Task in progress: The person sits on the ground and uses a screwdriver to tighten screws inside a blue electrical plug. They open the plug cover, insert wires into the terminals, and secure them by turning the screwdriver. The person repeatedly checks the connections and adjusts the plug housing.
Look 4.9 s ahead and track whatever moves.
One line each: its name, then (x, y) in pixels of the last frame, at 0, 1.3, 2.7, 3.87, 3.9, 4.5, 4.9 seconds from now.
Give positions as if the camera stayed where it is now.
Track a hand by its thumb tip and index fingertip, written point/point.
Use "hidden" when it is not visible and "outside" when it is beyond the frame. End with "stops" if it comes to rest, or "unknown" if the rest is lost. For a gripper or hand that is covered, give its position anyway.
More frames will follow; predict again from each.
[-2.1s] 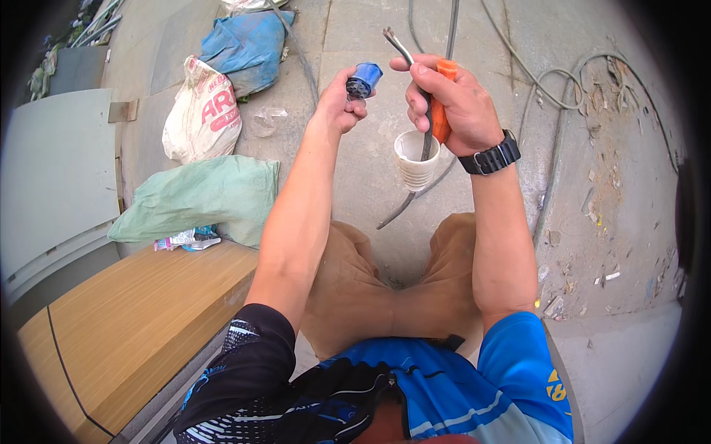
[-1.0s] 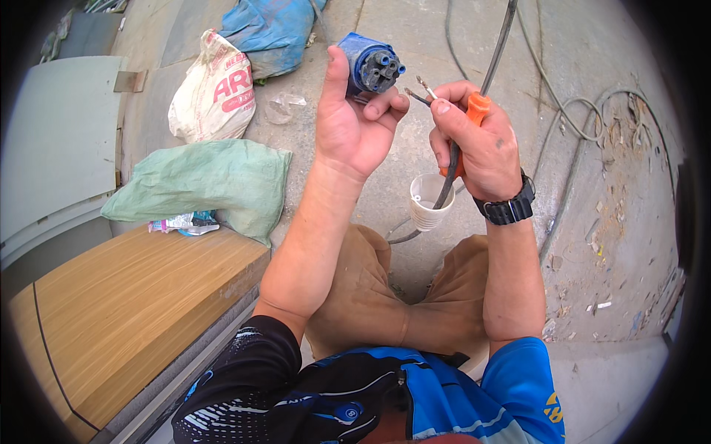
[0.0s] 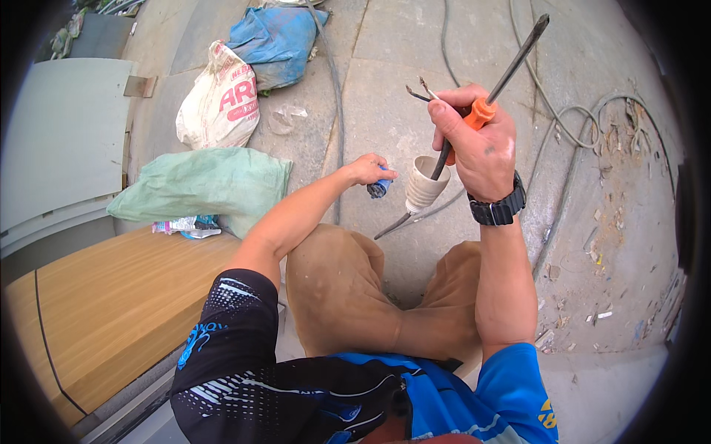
blue electrical plug: (380, 183) (364, 178) stops
orange-handled screwdriver: (480, 113) (458, 118) (476, 103) (467, 113) (468, 112) (469, 108) (477, 105)
dark cable with stripped wires: (442, 159) (437, 183) (449, 164) (435, 165) (436, 166) (437, 162) (443, 159)
white ribbed plug housing: (425, 184) (424, 208) (433, 192) (417, 190) (418, 190) (421, 184) (425, 184)
left hand: (394, 176)/(386, 178) (405, 115)/(404, 100) (412, 113)/(411, 101) (408, 94)/(408, 99) (406, 95)/(409, 101) (405, 106)/(404, 98) (375, 101)/(371, 85)
right hand: (432, 104)/(431, 105) (415, 126)/(417, 132) (437, 101)/(432, 105) (427, 108)/(428, 115) (427, 108)/(428, 116) (428, 106)/(429, 110) (436, 101)/(436, 102)

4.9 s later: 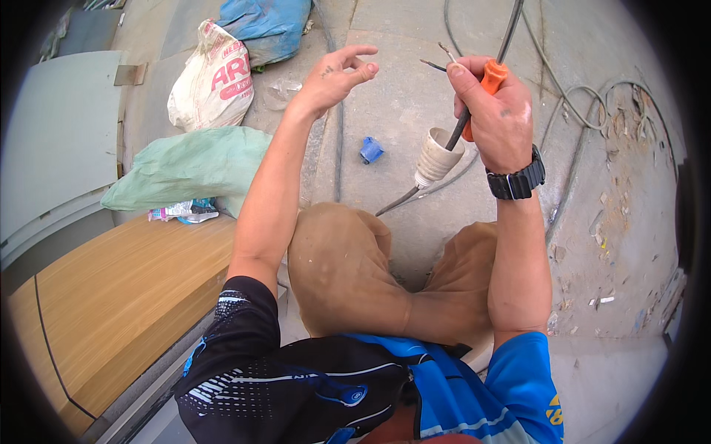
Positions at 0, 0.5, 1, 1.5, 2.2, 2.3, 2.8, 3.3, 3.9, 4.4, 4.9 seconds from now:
blue electrical plug: (371, 150) (377, 135) (329, 56) (327, 60) (348, 62) (347, 62) (348, 59) (352, 56) (364, 55) (366, 49) (340, 46)
orange-handled screwdriver: (494, 74) (508, 88) (463, 90) (459, 99) (454, 99) (455, 99) (458, 96) stops
dark cable with stripped wires: (458, 131) (470, 145) (419, 151) (413, 157) (407, 160) stops
white ribbed plug housing: (439, 157) (447, 171) (408, 170) (401, 178) (397, 183) stops
left hand: (380, 70)/(375, 55) (386, 133)/(376, 126) (290, 56)/(360, 72) (293, 53)/(358, 69) (302, 56)/(381, 67) (302, 57)/(380, 65) (310, 54)/(379, 60) (393, 98)/(358, 51) (394, 99)/(363, 47) (397, 85)/(354, 42) (383, 81)/(341, 36)
right hand: (451, 67)/(450, 70) (468, 85)/(466, 89) (409, 83)/(408, 88) (404, 97)/(405, 100) (400, 100)/(399, 107) (399, 100)/(401, 106) (406, 94)/(405, 98) (408, 88)/(404, 102) (410, 86)/(407, 108) (411, 85)/(404, 101) (413, 88)/(405, 96)

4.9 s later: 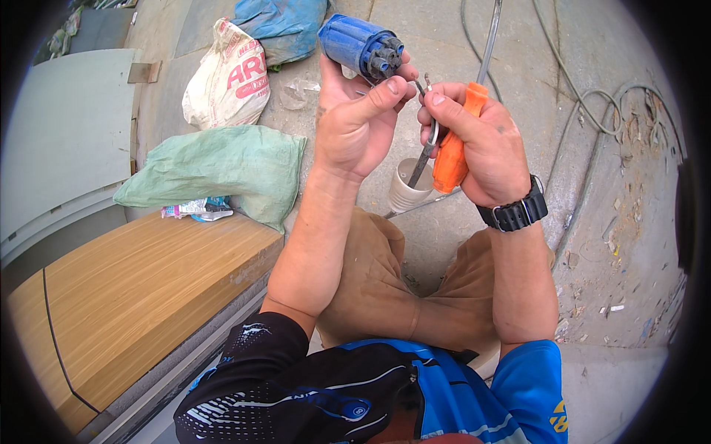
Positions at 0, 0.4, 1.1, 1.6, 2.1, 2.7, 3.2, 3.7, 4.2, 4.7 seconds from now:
blue electrical plug: (360, 49) (361, 50) (389, 57) (390, 55) (382, 54) (378, 50) (396, 60) (345, 51) (388, 54) (396, 64)
orange-handled screwdriver: (475, 95) (473, 94) (478, 93) (481, 95) (478, 93) (488, 88) (494, 89) (443, 108) (474, 96) (477, 98)
dark cable with stripped wires: (422, 163) (433, 164) (426, 162) (422, 158) (417, 154) (408, 152) (411, 151) (397, 138) (443, 153) (457, 171)
white ribbed plug housing: (410, 185) (417, 186) (414, 185) (411, 182) (407, 179) (403, 176) (400, 180) (393, 164) (425, 175) (434, 197)
left hand: (401, 84)/(357, 37) (404, 92)/(363, 41) (414, 100)/(383, 47) (419, 98)/(384, 50) (418, 91)/(379, 49) (409, 94)/(379, 41) (428, 100)/(380, 35) (393, 80)/(320, 35) (407, 94)/(359, 29) (424, 118)/(359, 20)
right hand: (432, 92)/(423, 100) (430, 96)/(426, 107) (429, 93)/(425, 102) (438, 86)/(429, 95) (432, 87)/(425, 95) (454, 74)/(441, 83) (436, 94)/(456, 81) (404, 112)/(414, 94) (437, 88)/(434, 95) (444, 94)/(435, 109)

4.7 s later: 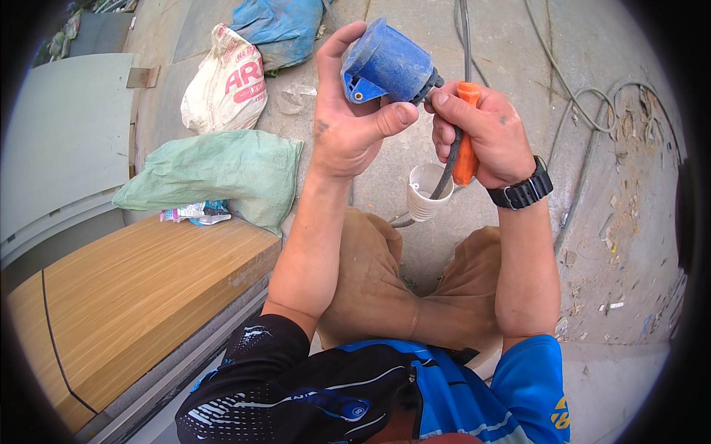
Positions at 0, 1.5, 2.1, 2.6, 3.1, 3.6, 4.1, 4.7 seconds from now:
blue electrical plug: (389, 64) (367, 61) (325, 51) (343, 52) (371, 51) (389, 58) (377, 57) (368, 58)
orange-handled screwdriver: (468, 95) (486, 76) (448, 76) (413, 97) (435, 139) (436, 143) (438, 143) (432, 151)
dark cable with stripped wires: (450, 166) (410, 135) (370, 116) (394, 137) (417, 141) (415, 147) (417, 146) (409, 158)
white ribbed plug housing: (428, 192) (397, 171) (364, 151) (384, 164) (402, 167) (397, 175) (402, 170) (393, 187)
left hand: (416, 114)/(354, 24) (414, 85)/(347, 31) (371, 72)/(302, 27) (388, 77)/(326, 29) (409, 98)/(357, 26) (428, 102)/(373, 27) (419, 96)/(359, 32) (413, 102)/(350, 26)
right hand: (435, 92)/(428, 107) (480, 96)/(481, 68) (395, 113)/(414, 96) (399, 103)/(409, 74) (420, 94)/(414, 108) (434, 97)/(419, 117) (435, 96)/(422, 119) (423, 100)/(410, 124)

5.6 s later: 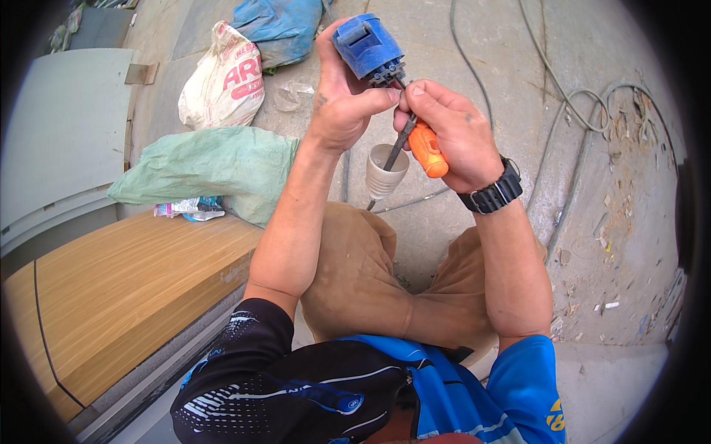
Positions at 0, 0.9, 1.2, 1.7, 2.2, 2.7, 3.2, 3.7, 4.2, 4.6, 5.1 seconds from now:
blue electrical plug: (369, 49) (356, 55) (347, 54) (351, 51) (357, 52) (355, 54) (366, 58) (355, 59) stops
orange-handled screwdriver: (422, 137) (428, 121) (503, 58) (497, 73) (502, 64) (484, 61) (487, 66) (476, 71) (464, 63) (467, 66) (469, 65)
dark cable with stripped wires: (400, 142) (392, 135) (383, 132) (365, 119) (366, 121) (362, 121) (363, 124) (355, 123) stops
white ribbed plug housing: (386, 171) (380, 161) (373, 158) (356, 149) (356, 149) (353, 150) (353, 152) (346, 148) stops
left hand: (397, 95)/(358, 23) (407, 89)/(336, 26) (396, 85)/(327, 21) (378, 77)/(331, 26) (382, 82)/(343, 26) (382, 82)/(342, 30) (388, 89)/(353, 35) (377, 86)/(343, 35) stops
right hand: (411, 87)/(398, 104) (424, 80)/(401, 92) (557, 51)/(502, 36) (544, 79)/(581, 55) (549, 73)/(593, 53) (543, 80)/(576, 44) (530, 77)/(566, 38) (526, 76)/(551, 40) (528, 75)/(525, 25) (520, 69)/(531, 26) (522, 72)/(538, 42)

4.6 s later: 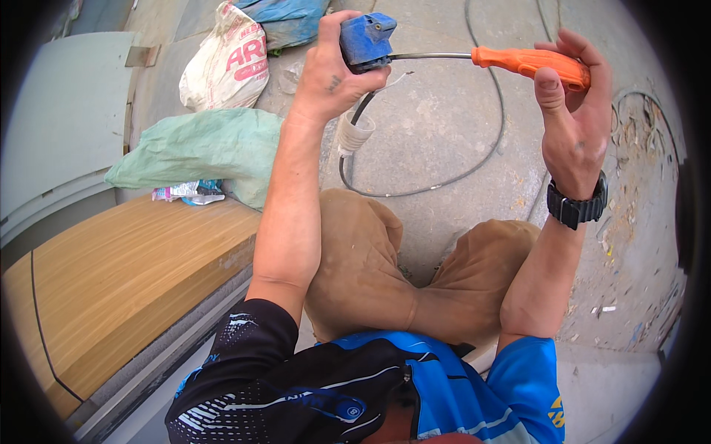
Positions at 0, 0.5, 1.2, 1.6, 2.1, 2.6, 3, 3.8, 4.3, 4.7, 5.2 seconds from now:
blue electrical plug: (367, 41) (367, 40) (373, 46) (373, 41) (370, 39) (377, 45) (407, 54) (415, 48) (408, 39) (406, 38) (400, 39)
orange-handled screwdriver: (493, 58) (494, 57) (500, 65) (497, 59) (494, 56) (494, 108) (512, 134) (495, 134) (488, 140) (486, 127) (478, 124)
dark cable with stripped wires: (362, 107) (363, 105) (365, 114) (364, 107) (365, 106) (363, 109) (372, 119) (392, 101) (399, 88) stops
left hand: (389, 70)/(357, 16) (389, 69)/(357, 17) (391, 76)/(363, 20) (390, 72)/(365, 17) (390, 70)/(364, 15) (391, 71)/(366, 16) (416, 81)/(401, 22) (379, 16)/(421, 38) (360, 18)/(411, 39) (361, 20)/(407, 38) (353, 22)/(400, 35)
right hand: (550, 68)/(561, 26) (549, 71)/(565, 42) (554, 70)/(567, 39) (561, 68)/(565, 30) (556, 69)/(560, 31) (518, 134)/(515, 97) (534, 147)/(533, 155) (524, 168)/(524, 131) (507, 162)/(495, 149) (531, 186)/(499, 130) (534, 167)/(485, 126)

